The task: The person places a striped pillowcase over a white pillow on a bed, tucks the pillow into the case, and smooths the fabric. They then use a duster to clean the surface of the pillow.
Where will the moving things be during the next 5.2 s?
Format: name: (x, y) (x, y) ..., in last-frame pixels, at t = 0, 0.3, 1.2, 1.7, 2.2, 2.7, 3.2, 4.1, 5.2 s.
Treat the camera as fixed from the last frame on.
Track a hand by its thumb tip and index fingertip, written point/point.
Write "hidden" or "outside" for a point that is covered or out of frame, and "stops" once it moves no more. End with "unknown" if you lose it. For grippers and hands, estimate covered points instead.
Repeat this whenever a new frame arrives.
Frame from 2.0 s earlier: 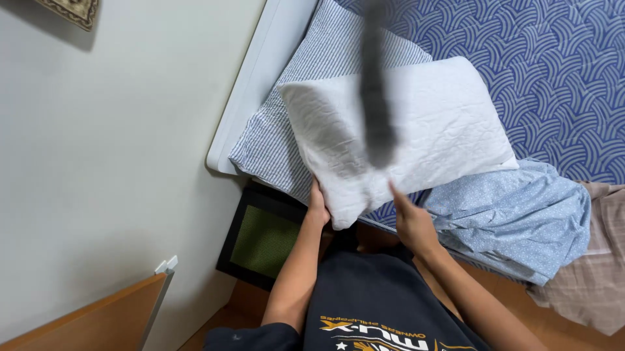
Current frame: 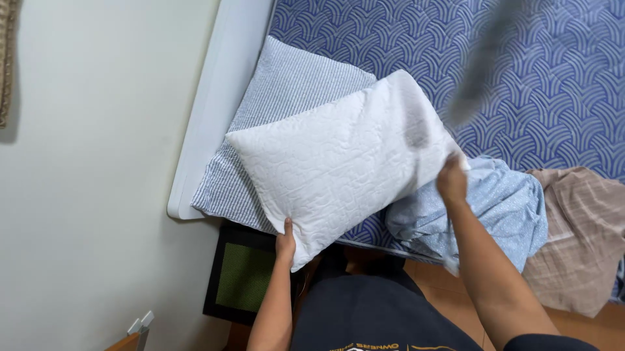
white quilted pillow: (337, 161) (339, 161) (354, 150) (344, 155) (343, 162) (361, 161) (354, 162) (349, 154) (350, 121)
fluffy gray duster: (477, 78) (506, 105) (458, 170) (490, 174) (401, 147) (301, 166) (323, 142) (251, 257) (367, 143)
left hand: (290, 218)/(292, 234) (287, 218)/(296, 227) (286, 182)/(304, 175) (269, 210)/(286, 207) (307, 217)/(272, 209) (329, 232)/(302, 200) (311, 241)/(282, 228) (289, 222)/(306, 215) (280, 147)/(302, 134)
right hand: (460, 169)/(465, 158) (476, 184)/(475, 172) (451, 250)/(450, 239) (482, 233)/(481, 216) (424, 212)/(418, 201) (391, 194)/(376, 189) (402, 185)/(393, 169) (383, 257)/(361, 235) (411, 248)/(407, 238)

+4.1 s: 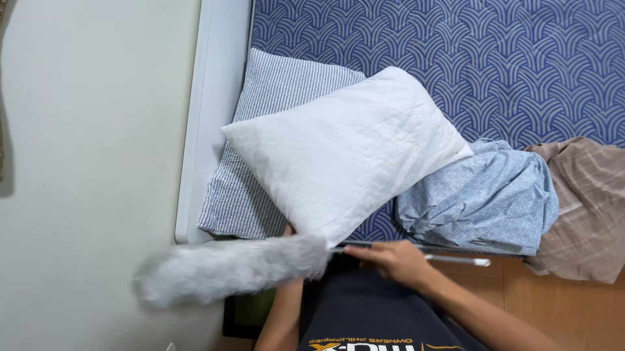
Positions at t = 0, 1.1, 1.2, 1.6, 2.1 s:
white quilted pillow: (342, 151) (339, 120) (351, 117) (322, 147) (331, 163)
fluffy gray duster: (259, 265) (358, 139) (296, 164) (441, 159) (393, 108)
left hand: (292, 226)/(308, 217) (274, 154)/(293, 138) (274, 146)/(292, 129) (263, 198)/(277, 182) (309, 240)/(288, 217)
right hand: (388, 248)/(364, 230) (414, 235)/(409, 226) (399, 233)/(394, 226) (444, 228)/(440, 231) (413, 157)/(416, 157)

